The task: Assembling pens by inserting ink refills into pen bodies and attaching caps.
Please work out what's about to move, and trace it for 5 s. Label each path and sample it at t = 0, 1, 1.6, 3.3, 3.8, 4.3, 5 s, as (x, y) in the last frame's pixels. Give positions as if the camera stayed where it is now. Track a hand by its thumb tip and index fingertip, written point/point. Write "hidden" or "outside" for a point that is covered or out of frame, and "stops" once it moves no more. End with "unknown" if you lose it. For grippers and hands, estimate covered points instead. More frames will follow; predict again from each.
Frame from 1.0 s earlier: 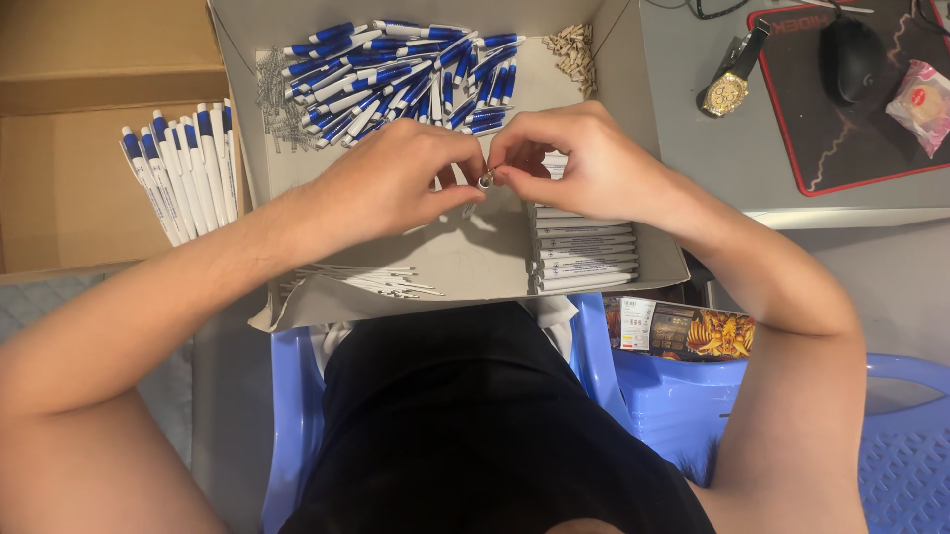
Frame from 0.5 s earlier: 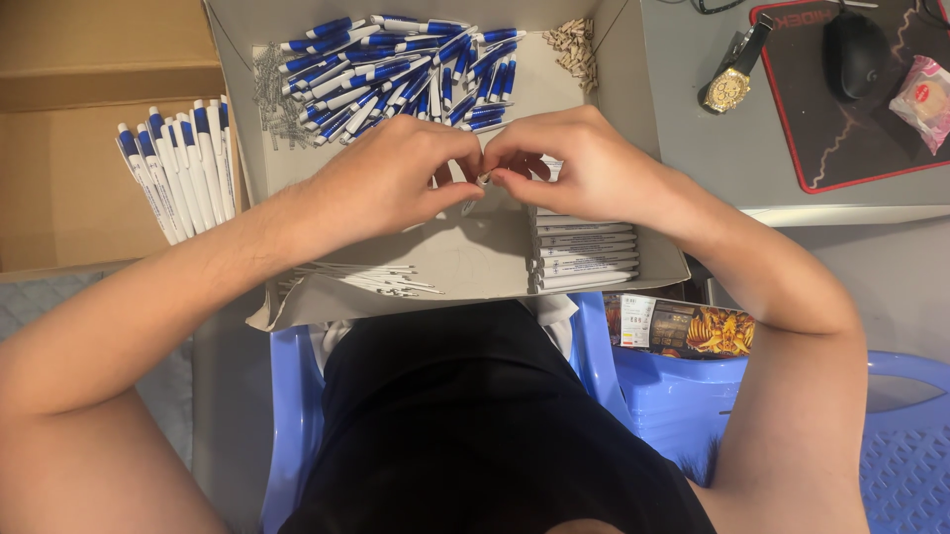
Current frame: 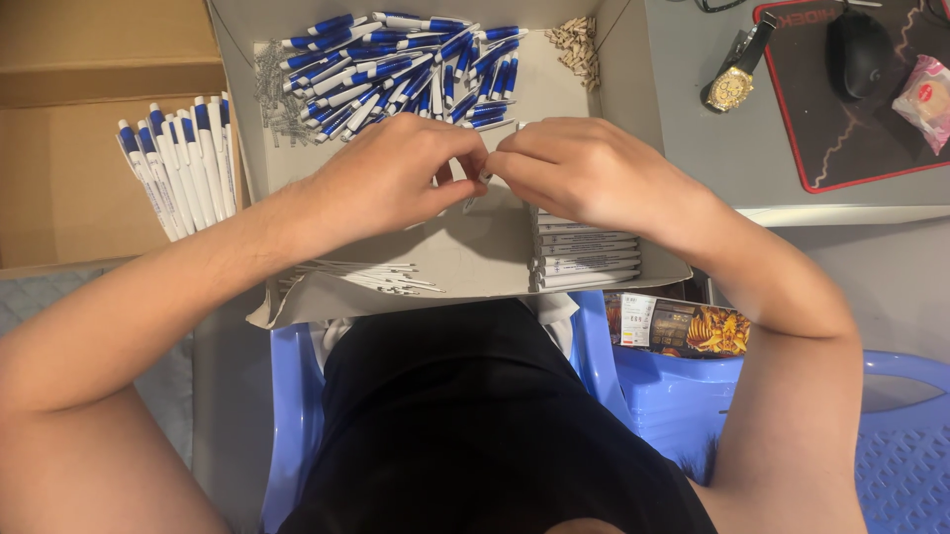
white pen barrel: (477, 190) (475, 186) (491, 173) hidden hidden hidden (525, 139)
blue and white pen cap: hidden (421, 139) (421, 139) (437, 147) (425, 134) (454, 155) (436, 135)
left hand: (463, 189)/(470, 186) (489, 312)/(422, 369) (422, 473)/(530, 493) outside/(568, 511) (419, 149)/(376, 118) (440, 170)/(434, 158) (410, 138)/(418, 122)
right hand: (506, 164)/(501, 175) (495, 184)/(473, 158) (491, 146)/(474, 141) (466, 140)/(444, 142) (448, 133)/(425, 115) (463, 161)/(465, 140) (529, 149)/(478, 104)

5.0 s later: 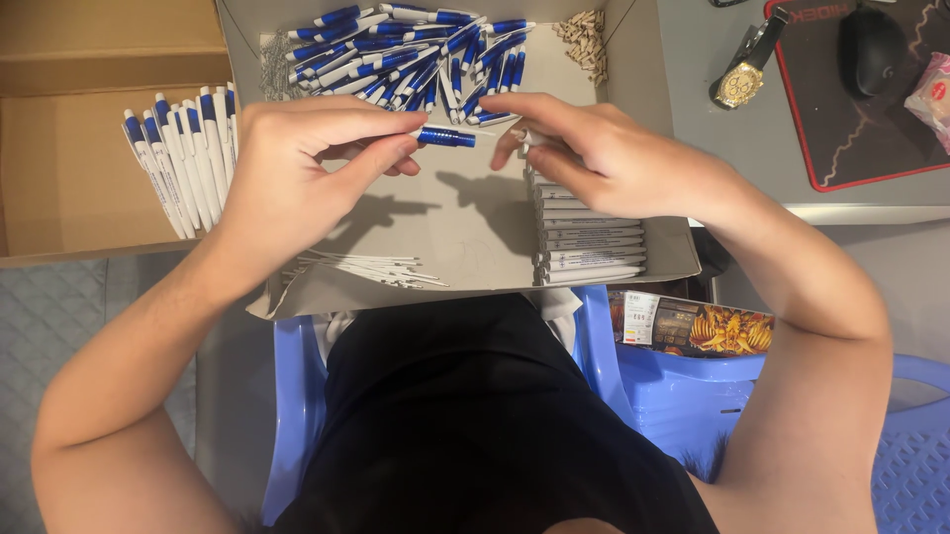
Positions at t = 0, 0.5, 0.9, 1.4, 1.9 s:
white pen barrel: (531, 141) (546, 150) (542, 151) (534, 159) (522, 168)
blue and white pen cap: (442, 136) (446, 148) (453, 151) (461, 157) (456, 170)
left hand: (416, 140)/(424, 124) (418, 140)/(420, 154) (423, 140)/(426, 164) (436, 149)/(440, 163) (447, 175)/(450, 175)
right hand: (536, 151)/(484, 105) (525, 163)/(533, 137) (518, 165)/(525, 142) (509, 174)/(517, 155) (502, 182)/(504, 163)

